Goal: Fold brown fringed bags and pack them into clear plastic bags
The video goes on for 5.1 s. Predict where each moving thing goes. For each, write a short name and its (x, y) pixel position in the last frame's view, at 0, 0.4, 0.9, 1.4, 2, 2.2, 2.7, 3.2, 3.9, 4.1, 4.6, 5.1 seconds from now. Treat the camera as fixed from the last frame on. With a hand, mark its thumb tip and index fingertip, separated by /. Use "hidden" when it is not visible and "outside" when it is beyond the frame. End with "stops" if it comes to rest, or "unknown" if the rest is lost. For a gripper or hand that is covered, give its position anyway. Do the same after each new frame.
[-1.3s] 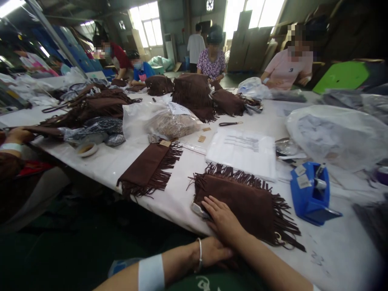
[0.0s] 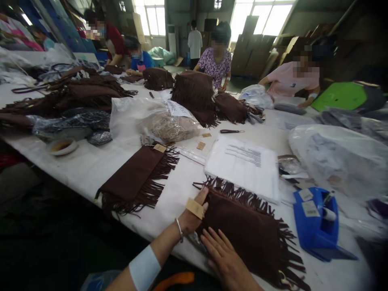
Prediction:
brown fringed bag with tag: (246, 233) (256, 237) (252, 233) (257, 235) (248, 230) (258, 237) (246, 222) (254, 209) (248, 217) (251, 217) (255, 226) (251, 243)
right hand: (213, 258)/(202, 237) (233, 281)/(220, 261) outside/(284, 288) (326, 277)/(278, 243) (261, 242)/(260, 220) (311, 263)/(290, 241) (273, 198)/(257, 205) (270, 188)/(249, 190) (246, 181)/(238, 200) (241, 177)/(227, 187) (261, 238)/(245, 218) (278, 225)/(264, 214)

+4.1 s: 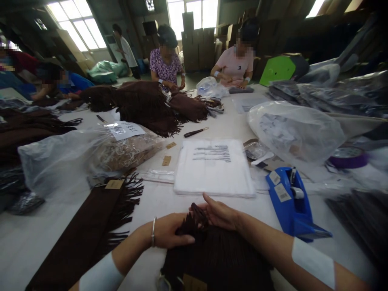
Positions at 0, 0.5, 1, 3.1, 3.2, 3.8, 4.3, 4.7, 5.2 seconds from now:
brown fringed bag with tag: (217, 260) (219, 270) (224, 276) hidden (220, 289) stops
clear plastic bag with printed text: hidden hidden hidden (215, 170) (215, 169) (214, 169) (218, 182) (222, 196) (227, 184)
left hand: (194, 243)/(205, 229) (175, 269)/(186, 263) (185, 243)/(191, 231) (202, 182)/(198, 185) (203, 183)/(199, 184) (197, 171)/(198, 170) (182, 205)/(178, 198) (202, 212)/(204, 200) (191, 197)/(194, 195)
right hand: (206, 194)/(192, 215) outside/(209, 267) (253, 244)/(239, 231) unknown

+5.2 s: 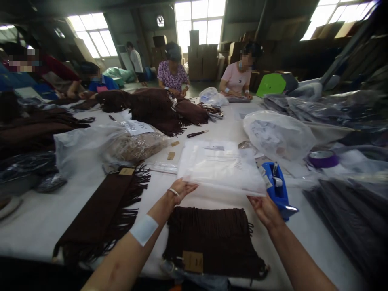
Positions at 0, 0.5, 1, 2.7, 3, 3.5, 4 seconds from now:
brown fringed bag with tag: (211, 241) (211, 241) (215, 246) (222, 260) (226, 228) (212, 199) (207, 198)
clear plastic bag with printed text: (221, 171) (211, 188) (212, 201) (221, 244) (228, 231) (216, 210) (213, 223)
left hand: (192, 180)/(195, 180) (182, 201)/(183, 200) (172, 212)/(180, 212) (156, 261)/(155, 243) (163, 208)/(167, 195) (156, 226)/(161, 205) (178, 259)/(194, 249)
right hand: (254, 195)/(254, 185) (245, 216)/(241, 211) (248, 221)/(244, 215) unknown

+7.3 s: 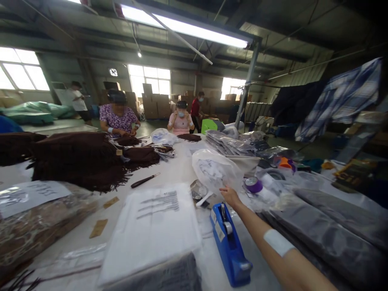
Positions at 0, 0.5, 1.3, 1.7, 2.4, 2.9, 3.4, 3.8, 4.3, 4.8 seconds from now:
brown fringed bag with tag: (158, 279) (158, 279) (158, 279) (158, 279) (158, 279) (158, 279) (158, 279) (158, 279) (158, 279) outside
clear plastic bag with printed text: (158, 276) (158, 276) (158, 276) (158, 276) outside outside outside outside (154, 285) outside
small translucent white packet: hidden (229, 185) outside outside outside outside outside outside outside outside
right hand: (220, 190)/(219, 189) (228, 182)/(226, 183) outside outside outside outside outside outside outside outside

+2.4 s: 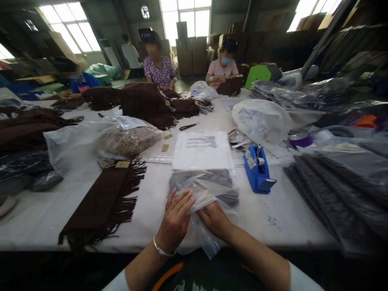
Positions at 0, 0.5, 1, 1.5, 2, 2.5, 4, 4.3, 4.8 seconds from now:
brown fringed bag with tag: (203, 188) (203, 188) (203, 188) (203, 188) (203, 188) (200, 200) (205, 202) stops
clear plastic bag with printed text: (203, 202) (206, 203) (208, 207) (205, 210) (194, 187) (196, 206) (199, 208) stops
small translucent white packet: (205, 200) (201, 188) (203, 189) (203, 189) (203, 189) (205, 192) hidden hidden hidden
left hand: (187, 210)/(198, 201) (174, 229)/(188, 214) (164, 242)/(184, 219) (156, 246)/(185, 228) unknown
right hand: (195, 213)/(193, 204) (200, 206)/(195, 197) (233, 248)/(230, 229) (247, 233)/(234, 225) (248, 229)/(240, 222) (250, 216)/(243, 218) (285, 177)/(276, 177) (275, 177)/(268, 178) (276, 173)/(276, 166)

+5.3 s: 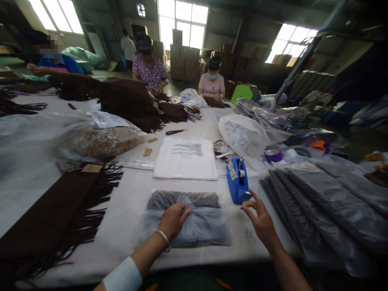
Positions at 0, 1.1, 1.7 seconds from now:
strip of clear tape: (246, 202) (178, 200) (165, 206)
left hand: (189, 209)/(185, 213) (157, 213)/(154, 216) (158, 212)/(155, 216)
right hand: (243, 204)/(248, 188) (181, 197)/(182, 202) (166, 207)/(170, 195)

